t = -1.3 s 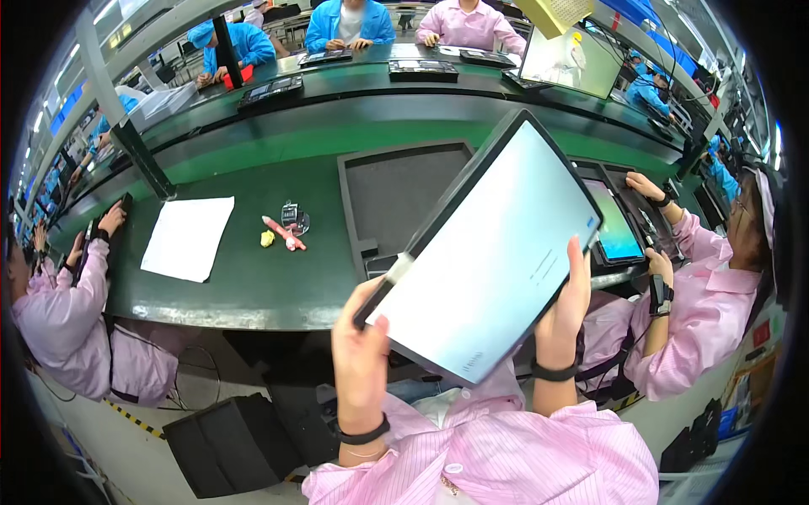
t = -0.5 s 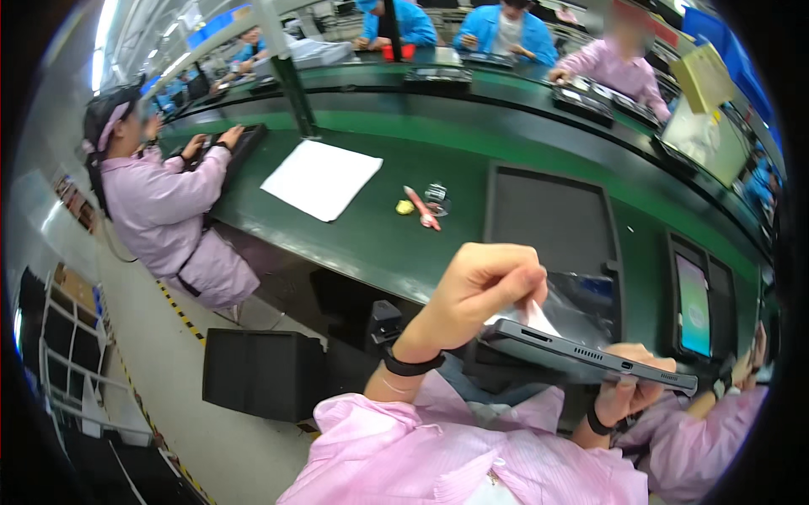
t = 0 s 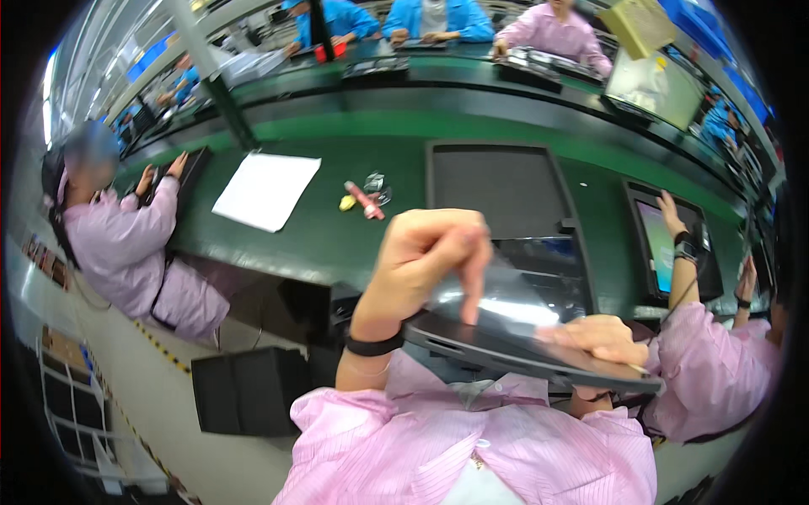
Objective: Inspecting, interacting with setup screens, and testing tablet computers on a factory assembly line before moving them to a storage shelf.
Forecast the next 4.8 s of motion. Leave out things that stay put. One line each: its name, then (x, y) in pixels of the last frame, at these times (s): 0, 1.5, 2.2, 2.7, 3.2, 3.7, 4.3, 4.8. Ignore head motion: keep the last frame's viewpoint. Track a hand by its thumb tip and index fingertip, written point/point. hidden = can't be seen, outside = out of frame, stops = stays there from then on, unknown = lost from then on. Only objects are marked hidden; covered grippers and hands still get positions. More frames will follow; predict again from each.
tablet computer: (531, 351) (473, 185) (491, 189) (482, 182) stops
left hand: (472, 226)/(468, 276) (442, 312)/(439, 274) (446, 312)/(441, 279) (440, 317)/(433, 288) (440, 317)/(436, 292) (443, 315)/(439, 291) (446, 311)/(444, 290) (449, 312)/(448, 289)
right hand: (546, 362)/(593, 346) (513, 192)/(504, 202) (527, 211)/(519, 216) (549, 170)/(539, 159) (559, 174)/(548, 166) (549, 203)/(537, 198) (460, 191)/(446, 190) (477, 153)/(462, 147)

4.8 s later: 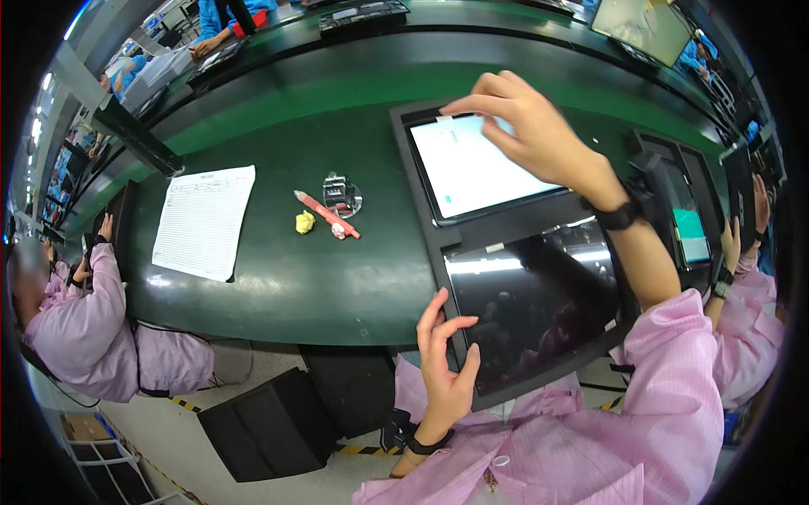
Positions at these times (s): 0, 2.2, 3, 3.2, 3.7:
tablet computer: (531, 300) (542, 260) (560, 255) (553, 247) (551, 255)
left hand: (478, 347)/(474, 322) (499, 288)/(475, 280) (488, 273)/(481, 253) (453, 280)/(458, 267) (432, 283)/(440, 268)
right hand: (488, 122)/(464, 115) (642, 219)/(643, 156) (680, 262)/(665, 209) (682, 223)/(659, 174) (670, 252)/(663, 190)

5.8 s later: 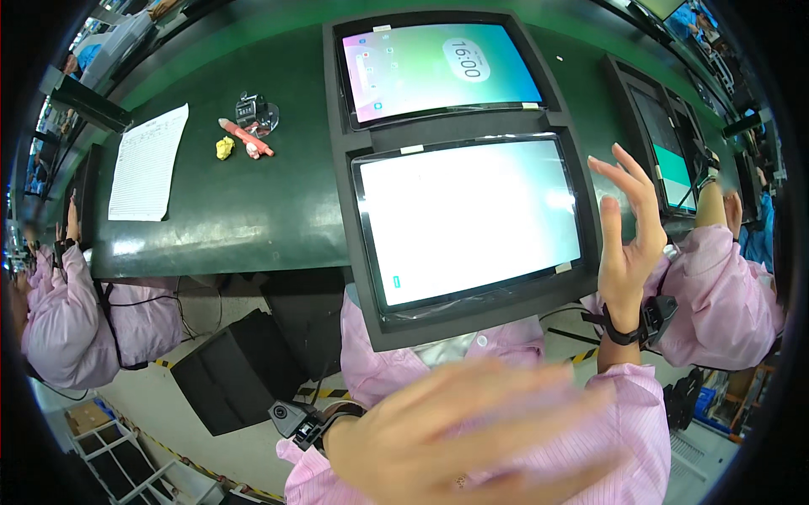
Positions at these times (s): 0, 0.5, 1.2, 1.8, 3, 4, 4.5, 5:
left hand: outside (355, 233)/(333, 184) (350, 231)/(334, 194) (356, 230)/(339, 193) (359, 232)/(341, 193) (352, 235)/(338, 195) (355, 235)/(338, 194) (353, 216)/(338, 179)
right hand: (605, 198)/(605, 170) (546, 249)/(529, 222) (604, 201)/(591, 193) (474, 309)/(457, 294) (574, 204)/(554, 186) (604, 213)/(599, 192) (603, 212)/(597, 195) (603, 202)/(595, 188)

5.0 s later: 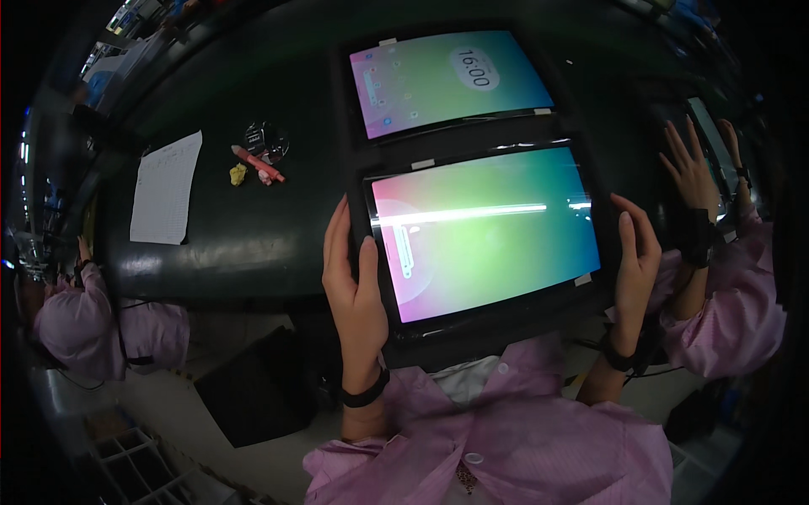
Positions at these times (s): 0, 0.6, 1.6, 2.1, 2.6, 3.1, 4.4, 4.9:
black foam tray: (253, 389) (253, 389) (253, 389) (244, 398) (251, 402) (249, 425) (185, 189) (212, 173)
left hand: (367, 241)/(351, 203) (354, 195)/(350, 161) (354, 229)/(346, 193) (265, 408)/(259, 428) (300, 421)/(305, 417) (313, 446)/(312, 439) (139, 292)/(149, 262) (191, 264)/(180, 248)
right hand: (625, 214)/(616, 200) (669, 351)/(727, 282) unknown

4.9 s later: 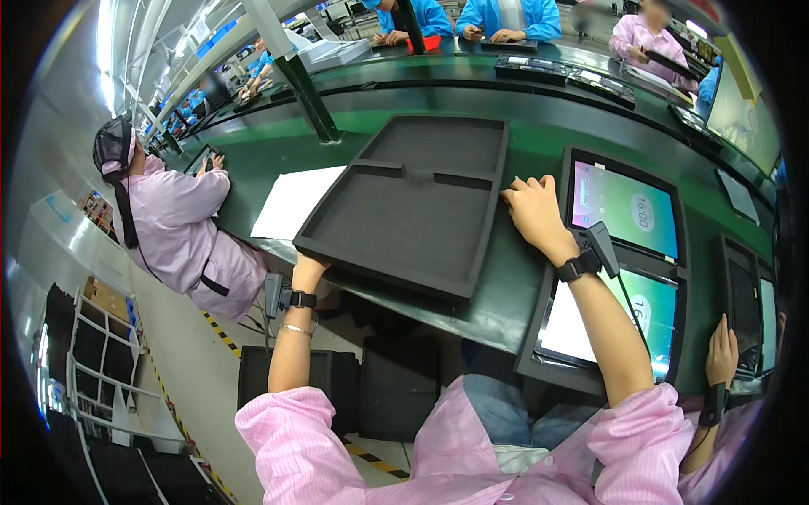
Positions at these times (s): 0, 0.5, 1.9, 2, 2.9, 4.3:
printed paper form: (293, 202) (294, 196) (562, 285) (563, 276) (570, 149) hidden
left hand: (329, 257)/(326, 238) (279, 215)/(282, 214) (452, 340)/(466, 334) (452, 334)/(465, 330) (421, 273)/(464, 279) (461, 276)/(475, 277)
right hand: (516, 203)/(508, 198) (512, 201)/(510, 191) (672, 248)/(670, 211) (674, 238)/(673, 207) (672, 122)/(661, 117) outside

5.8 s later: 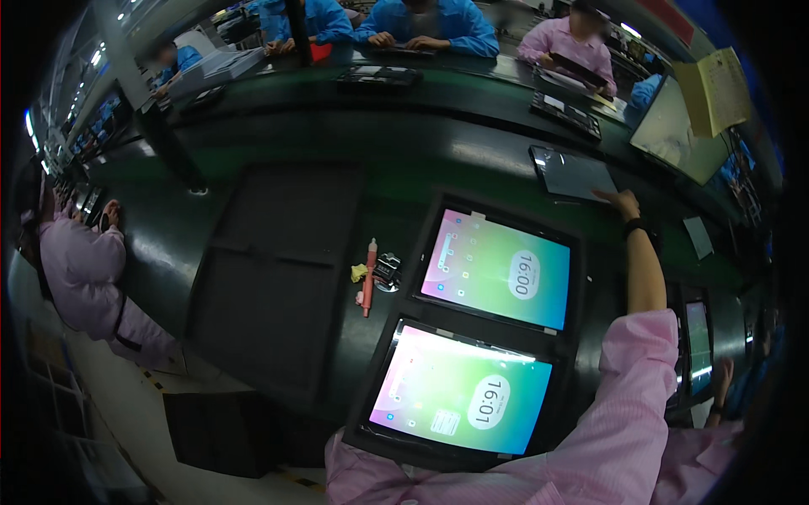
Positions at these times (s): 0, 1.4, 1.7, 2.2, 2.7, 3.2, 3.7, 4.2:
tablet computer: (575, 174) (243, 341) (229, 351) (243, 338) (248, 322) (237, 329) (226, 343) (232, 337)
black foam tray: (480, 322) (480, 322) (487, 319) (533, 254) (539, 204) (511, 179) (506, 167) (490, 163)
left hand: (323, 470)/(323, 462) (228, 329)/(234, 312) (228, 332)/(228, 317) (241, 329)/(233, 318) (229, 328)/(224, 327) (215, 341)/(208, 336) (216, 351)/(183, 346) (234, 366)/(212, 361)
right hand: (597, 195)/(620, 201) (313, 392)/(330, 322) (420, 472)/(418, 449) (532, 398)/(539, 384) (528, 287)/(546, 275) (566, 252)/(568, 240) (516, 217)/(512, 196) (358, 178)/(368, 173)

